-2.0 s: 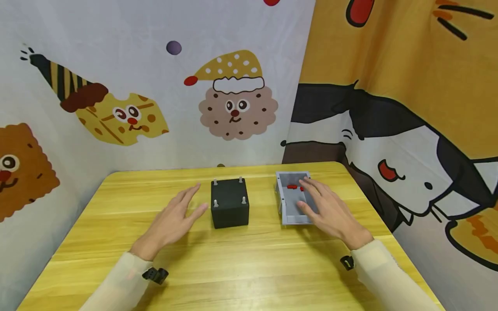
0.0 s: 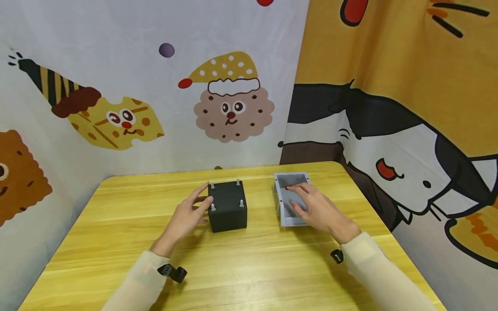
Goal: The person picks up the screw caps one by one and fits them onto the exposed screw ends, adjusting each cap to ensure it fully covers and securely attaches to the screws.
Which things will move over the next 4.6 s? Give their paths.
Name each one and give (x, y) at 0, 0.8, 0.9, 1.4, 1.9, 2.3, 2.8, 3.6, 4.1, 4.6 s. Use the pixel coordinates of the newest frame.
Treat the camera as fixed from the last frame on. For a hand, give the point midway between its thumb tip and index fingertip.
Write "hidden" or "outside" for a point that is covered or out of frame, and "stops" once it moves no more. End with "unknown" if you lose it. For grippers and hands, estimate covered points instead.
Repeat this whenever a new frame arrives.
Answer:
right hand: (290, 196) (289, 198) (288, 198) (284, 201) (287, 205) (288, 207) (286, 205) (286, 204) (286, 203) (287, 199)

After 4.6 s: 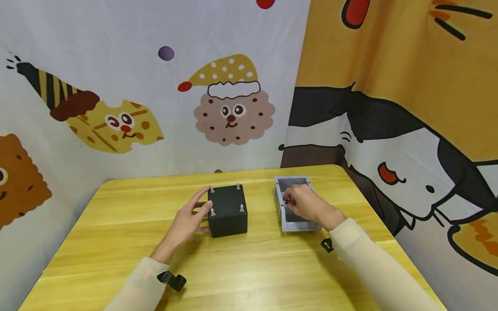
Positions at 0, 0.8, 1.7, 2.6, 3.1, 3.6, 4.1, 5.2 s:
small red screw cap: (286, 202) (285, 192) (264, 186) (236, 183) (224, 182) (214, 183) (211, 184) (211, 187)
right hand: (288, 203) (285, 193) (265, 186) (236, 182) (224, 182) (215, 184) (210, 184) (210, 187)

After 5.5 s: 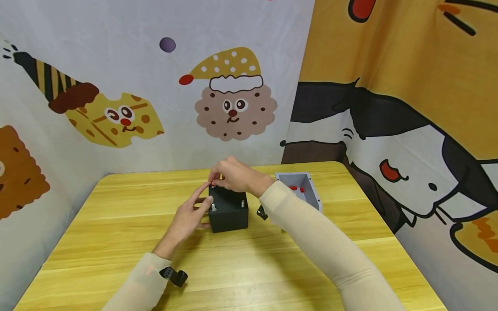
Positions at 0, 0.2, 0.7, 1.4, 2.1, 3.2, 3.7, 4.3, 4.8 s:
right hand: (211, 184) (211, 184) (211, 185) (212, 184) (212, 185) (214, 186) (215, 184) (224, 187) (230, 190)

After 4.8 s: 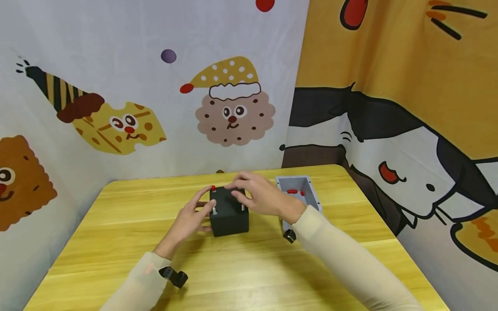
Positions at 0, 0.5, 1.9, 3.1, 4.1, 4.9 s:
right hand: (230, 193) (235, 194) (277, 184) (284, 190) (290, 194) (290, 194)

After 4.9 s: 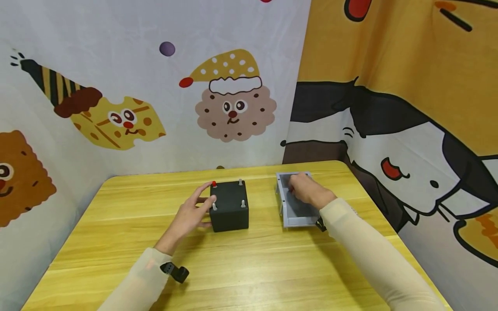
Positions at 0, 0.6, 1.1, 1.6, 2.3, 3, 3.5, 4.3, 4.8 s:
small red screw cap: hidden (289, 191) (288, 192) (288, 191) (287, 186) (277, 180) (268, 179) (253, 178) (247, 177)
right hand: (292, 190) (291, 193) (289, 197) (290, 194) (287, 187) (277, 180) (267, 181) (252, 180) (246, 179)

